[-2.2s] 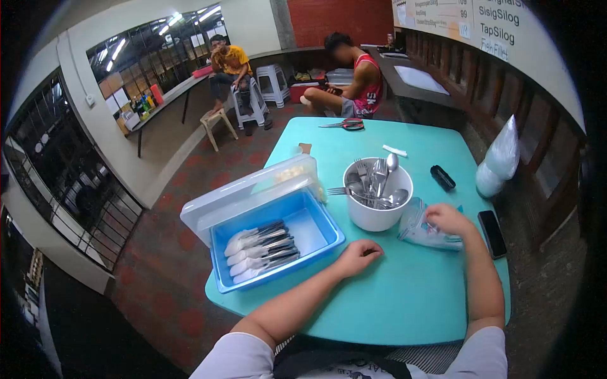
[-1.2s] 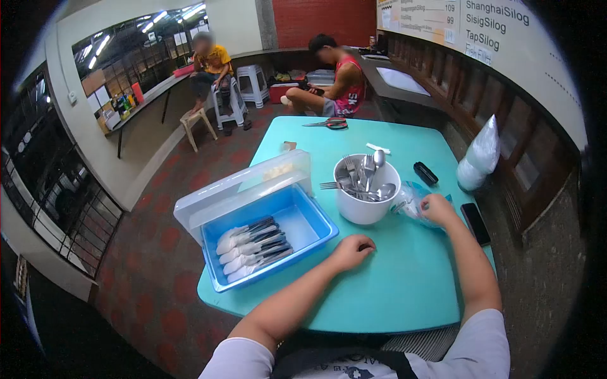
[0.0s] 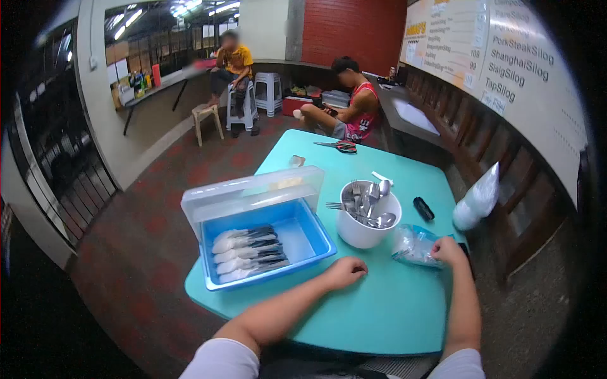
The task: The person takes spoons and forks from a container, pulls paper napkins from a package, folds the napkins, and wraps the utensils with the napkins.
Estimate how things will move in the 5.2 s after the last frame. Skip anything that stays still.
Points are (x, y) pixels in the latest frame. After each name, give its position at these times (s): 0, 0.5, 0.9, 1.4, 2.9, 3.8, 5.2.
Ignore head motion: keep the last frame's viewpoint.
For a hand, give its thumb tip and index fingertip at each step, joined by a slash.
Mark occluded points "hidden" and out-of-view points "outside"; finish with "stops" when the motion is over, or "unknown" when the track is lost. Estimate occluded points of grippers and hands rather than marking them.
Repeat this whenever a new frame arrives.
white paper napkin: hidden hidden hidden hidden hidden (437, 297) (373, 288)
left hand: (364, 274)/(365, 271) (363, 274)/(365, 272) (362, 274)/(365, 271) (446, 377)/(480, 371) (418, 285)/(428, 266) (426, 282)/(431, 264) (355, 280)/(353, 267)
right hand: (436, 258)/(437, 255) (437, 256)/(437, 256) (433, 264)/(432, 260) (429, 267)/(430, 261) (431, 258)/(430, 258) (477, 283)/(476, 279) (390, 275)/(393, 261)

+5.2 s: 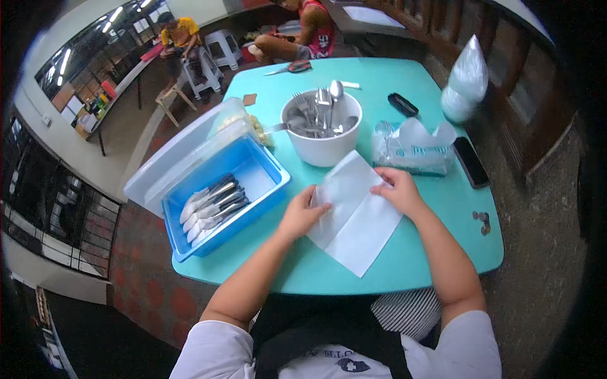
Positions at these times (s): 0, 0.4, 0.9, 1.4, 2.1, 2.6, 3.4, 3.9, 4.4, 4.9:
white paper napkin: (354, 211) (350, 215) (354, 226) (354, 229) (354, 229) (357, 229) (370, 226) (352, 233) stops
left hand: (328, 207)/(324, 192) (323, 210)/(319, 202) (313, 220)/(325, 215) (313, 222)/(321, 220) (317, 226)/(330, 216) (332, 229)/(339, 207) (332, 233)/(334, 211) (326, 236)/(315, 211) (353, 230)/(331, 196) (371, 242)/(364, 204)
right hand: (372, 192)/(373, 173) (378, 197)/(376, 179) (388, 196)/(379, 193) (388, 200)/(380, 201) (385, 198)/(379, 202) (377, 200)/(379, 195) (339, 237)/(346, 206) (377, 219)/(382, 195) stops

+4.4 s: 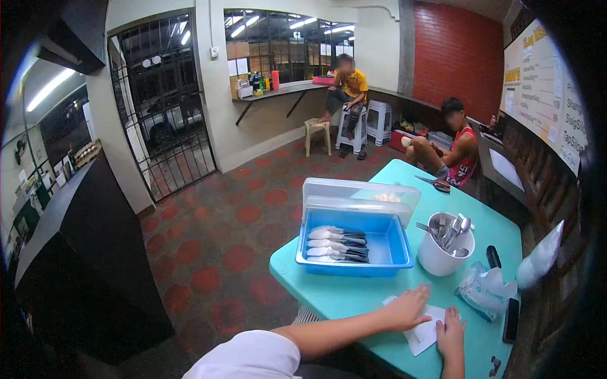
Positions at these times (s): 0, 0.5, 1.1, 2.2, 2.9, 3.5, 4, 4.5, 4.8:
white paper napkin: (421, 327) (419, 327) (420, 328) (425, 312) (420, 316) stops
left hand: (427, 321)/(427, 292) (427, 337)/(439, 310) (432, 330)/(440, 306) (427, 299)/(434, 290) (443, 310)/(441, 312) stops
right hand: (438, 326)/(450, 311) (439, 324)/(451, 310) (439, 325)/(452, 310) (419, 337)/(424, 321) (440, 316)/(443, 313) (454, 223)/(455, 219) (447, 233)/(454, 224) (438, 235)/(449, 231) (440, 234)/(447, 232)

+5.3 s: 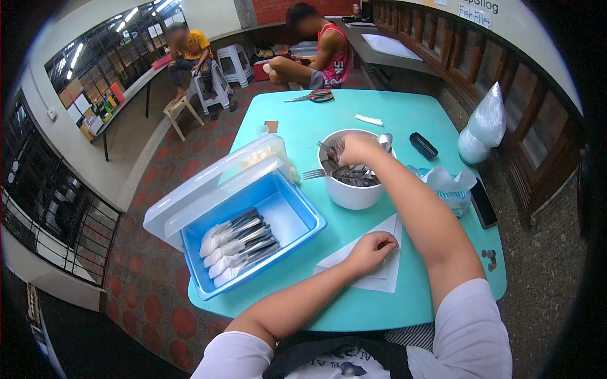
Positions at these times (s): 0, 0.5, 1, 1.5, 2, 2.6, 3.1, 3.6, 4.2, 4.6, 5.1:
metal spoon: hidden hidden hidden hidden (342, 164) (352, 126) (412, 212) (384, 248) (390, 259) (389, 257) (406, 236)
metal fork: hidden hidden hidden hidden hidden (365, 129) (418, 212) (395, 246) (417, 242) (406, 256) (425, 235)
left hand: (393, 247)/(394, 247) (393, 247)/(394, 248) (393, 248)/(393, 248) (393, 248)/(394, 249) (393, 247)/(394, 248) (394, 248)/(394, 248) (378, 222)/(392, 226) (370, 213)/(377, 234) (363, 209)/(362, 235) (361, 208)/(362, 234) (382, 224)/(390, 222)
right hand: (345, 165)/(347, 156) (344, 164)/(350, 159) (344, 165)/(352, 158) (347, 164)/(350, 160) (350, 166)/(348, 164) (350, 122)/(353, 122) (409, 209)/(410, 209) (387, 250)/(386, 247) (416, 251)/(417, 238) (396, 264)/(401, 263) (422, 241)/(425, 237)

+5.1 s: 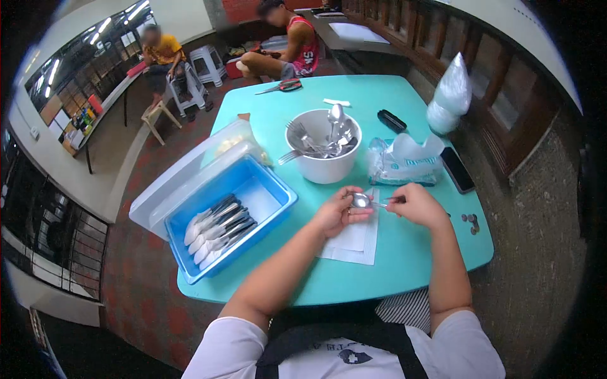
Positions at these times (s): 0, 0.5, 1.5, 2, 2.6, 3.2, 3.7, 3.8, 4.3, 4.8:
metal spoon: (378, 204) (381, 206) (379, 214) (381, 219) (374, 212) (374, 218) (385, 208) (384, 209) (378, 221) (370, 230)
metal fork: (396, 200) (385, 281) (391, 284) (392, 213) (377, 211) (375, 217) (384, 207) (383, 208) (378, 220) (370, 230)
left hand: (353, 193)/(361, 191) (348, 191)/(358, 190) (345, 189)/(355, 197) (348, 190)/(360, 196) (353, 197)/(357, 195) (355, 199)/(361, 198) (333, 216)/(336, 202) (330, 219)/(333, 202) (330, 225)/(330, 219) (331, 228)/(329, 212)
right hand: (393, 205)/(396, 202) (384, 267)/(373, 271) (408, 289)/(408, 289) (403, 225)/(402, 213) (384, 216)/(385, 211) (380, 218)/(378, 225) (392, 209)/(391, 216) (392, 210)/(391, 218) (387, 222)/(387, 229) (377, 234)/(379, 235)

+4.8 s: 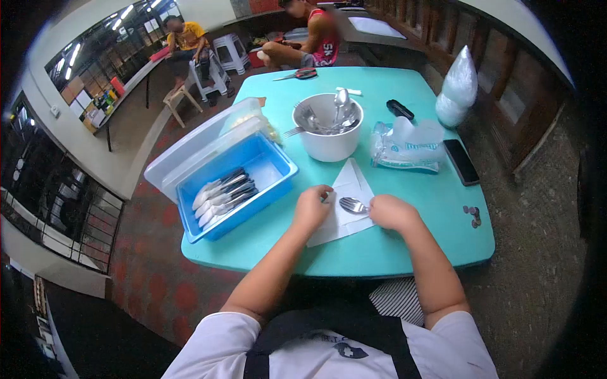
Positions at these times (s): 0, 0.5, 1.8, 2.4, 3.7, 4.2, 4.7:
left hand: (329, 203)/(329, 189) (334, 200)/(328, 181) (327, 222)/(332, 199) (330, 215)/(334, 200) (332, 196)/(328, 192) (320, 222)/(327, 194) (339, 200)/(335, 194)

